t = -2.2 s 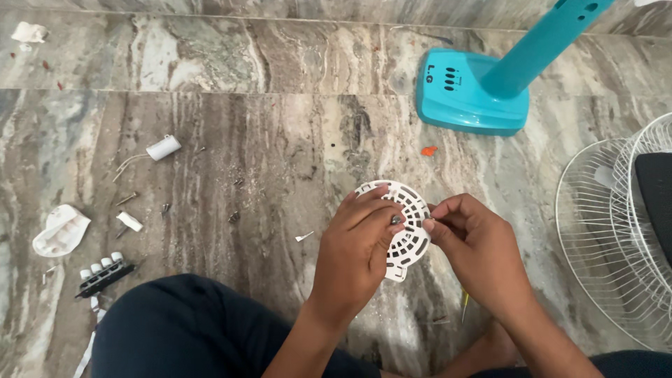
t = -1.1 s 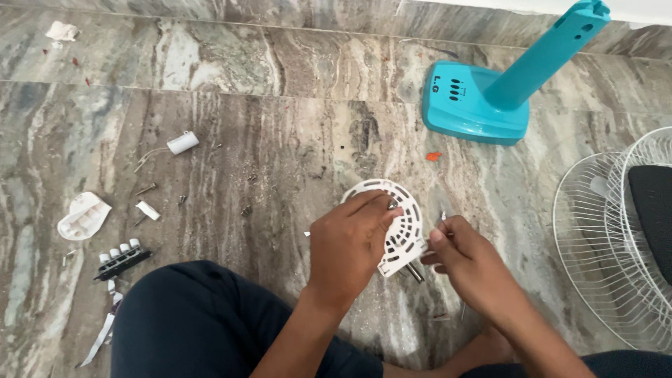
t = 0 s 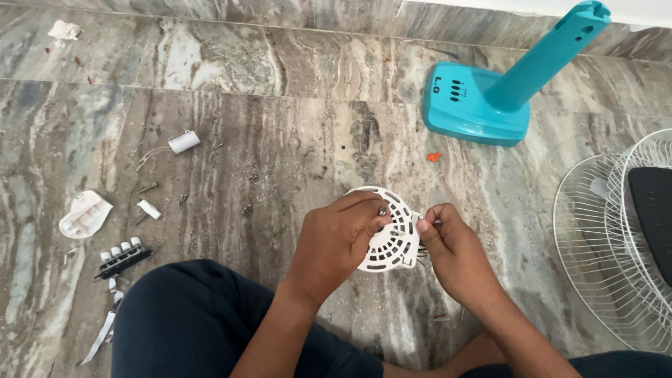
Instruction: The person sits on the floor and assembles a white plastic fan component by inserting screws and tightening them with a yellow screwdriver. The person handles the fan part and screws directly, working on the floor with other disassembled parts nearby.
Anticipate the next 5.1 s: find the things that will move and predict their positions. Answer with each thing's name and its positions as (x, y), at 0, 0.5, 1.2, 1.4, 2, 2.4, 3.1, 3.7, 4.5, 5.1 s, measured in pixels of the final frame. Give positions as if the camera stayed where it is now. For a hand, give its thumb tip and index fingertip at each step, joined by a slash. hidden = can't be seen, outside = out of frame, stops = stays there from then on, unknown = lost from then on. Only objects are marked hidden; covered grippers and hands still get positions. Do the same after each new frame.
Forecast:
small metal screw: (437, 223) (439, 221) (445, 219) (445, 218) (445, 216) (445, 216) (444, 218) (444, 215) (432, 218) (422, 220)
left hand: (385, 219)/(384, 208) (387, 221)/(385, 214) (397, 223)/(393, 214) (399, 225)/(394, 216) (398, 222)/(393, 214) (399, 215)/(395, 210) (395, 234)/(388, 215) (393, 231)/(391, 218) (394, 224)/(389, 212) (398, 228)/(391, 219)
right hand: (421, 223)/(424, 231) (421, 222)/(424, 228) (427, 222)/(430, 224) (426, 220)/(431, 222) (427, 219)/(433, 221) (426, 219)/(432, 220) (424, 219)/(431, 222) (422, 218)/(430, 221) (439, 215)/(446, 218) (426, 226)/(432, 217)

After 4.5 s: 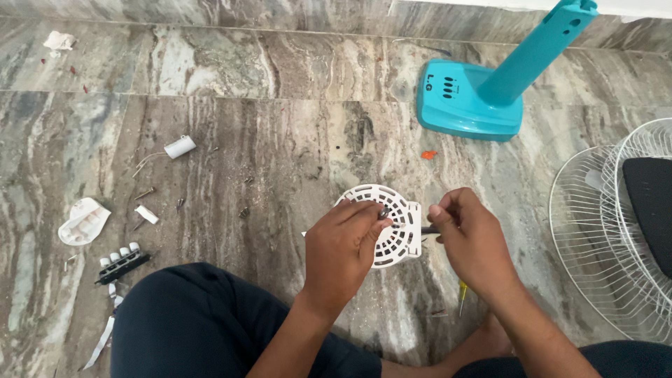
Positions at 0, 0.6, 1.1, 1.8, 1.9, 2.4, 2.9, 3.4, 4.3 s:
small metal screw: (426, 213) (416, 216) (398, 224) (399, 226) (397, 228) (398, 226) hidden hidden hidden
right hand: (433, 210)/(440, 213) (419, 222)/(426, 213) (397, 231)/(402, 225) (398, 232)/(406, 227) (396, 233)/(404, 230) (409, 241)/(405, 228) (423, 231)/(415, 213) (417, 240)/(392, 222) (469, 251)/(476, 235)

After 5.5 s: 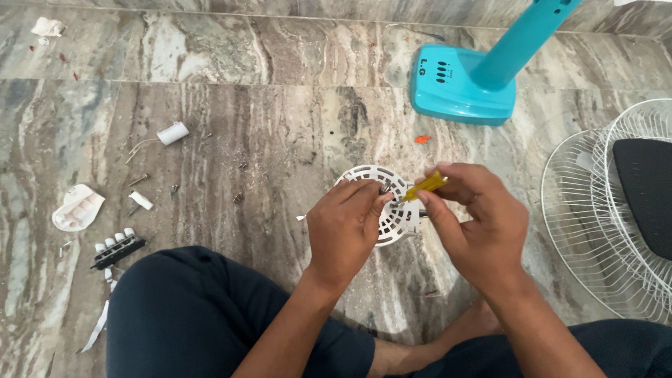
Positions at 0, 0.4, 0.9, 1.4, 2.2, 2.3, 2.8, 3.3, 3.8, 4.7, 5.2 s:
right hand: (422, 197)/(440, 163) (429, 192)/(439, 170) (430, 189)/(441, 168) (437, 184)/(445, 157) (436, 177)/(439, 149) (438, 182)/(441, 157) (430, 179)/(432, 151) (432, 185)/(439, 161) (426, 186)/(436, 163) (428, 181)/(443, 163) (422, 185)/(429, 156)

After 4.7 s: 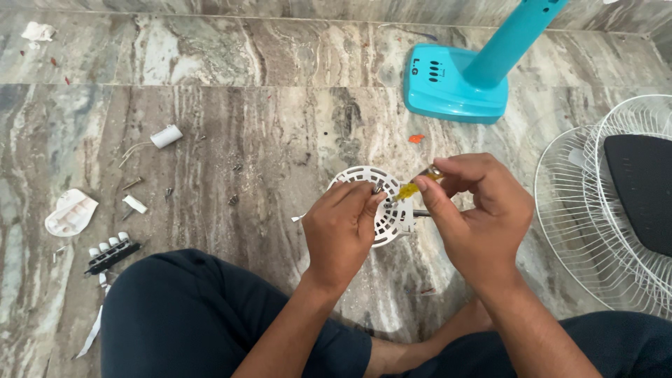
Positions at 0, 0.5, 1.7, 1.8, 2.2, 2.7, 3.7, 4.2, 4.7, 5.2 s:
right hand: (422, 180)/(437, 162) (416, 184)/(423, 155) (415, 183)/(427, 159) (414, 184)/(428, 155) (411, 187)/(420, 159) (415, 188)/(409, 159) (424, 189)/(419, 153) (414, 189)/(423, 161) (417, 183)/(426, 158) (425, 191)/(420, 157)

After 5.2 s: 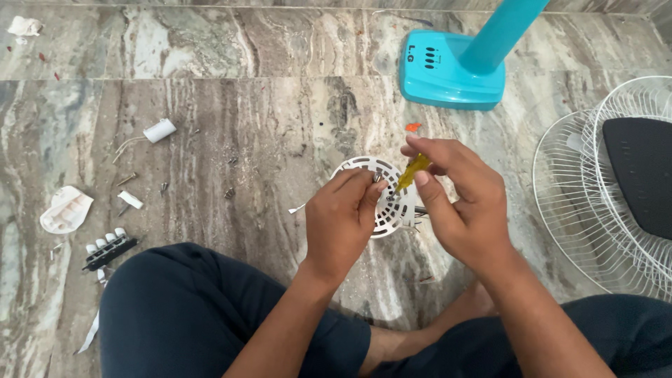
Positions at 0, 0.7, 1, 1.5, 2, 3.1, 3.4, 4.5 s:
right hand: (419, 174)/(413, 140) (420, 174)/(412, 146) (413, 178)/(419, 151) (416, 174)/(420, 145) (415, 172)/(413, 145) (406, 180)/(412, 138) (404, 179)/(401, 152) (406, 176)/(415, 140)

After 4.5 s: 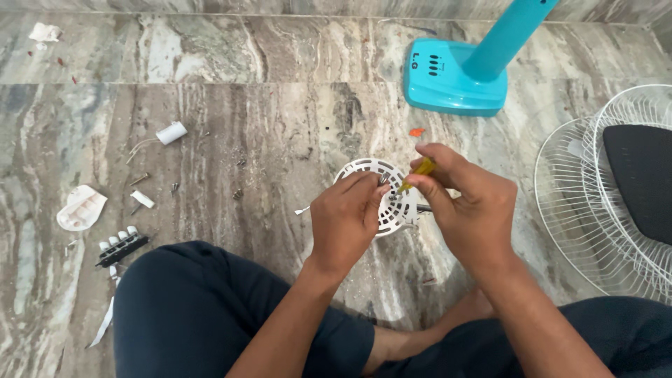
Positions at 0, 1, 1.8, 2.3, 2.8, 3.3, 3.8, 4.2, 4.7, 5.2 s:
white fan motor housing with vented cover: (375, 197) (375, 197) (376, 197) (375, 196) (374, 198) (376, 200) (318, 207) stops
yellow screwdriver: (416, 174) (409, 175) (414, 173) (415, 172) (416, 171) (438, 177) (338, 195) (254, 182) (249, 182) (244, 186)
left hand: (386, 185)/(380, 182) (383, 187)/(382, 178) (386, 184)/(380, 182) (386, 184)/(381, 183) (386, 184)/(379, 182) (384, 192)/(378, 177) (255, 165)/(257, 153) (170, 180)/(170, 173) (190, 176)/(185, 173) (198, 173)/(192, 168)
right hand: (412, 179)/(422, 144) (392, 185)/(401, 155) (413, 177)/(418, 145) (415, 174)/(422, 144) (413, 174)/(423, 145) (447, 166)/(459, 147) (313, 198)/(305, 190) (230, 192)/(232, 188) (238, 194)/(231, 176) (225, 195)/(230, 187)

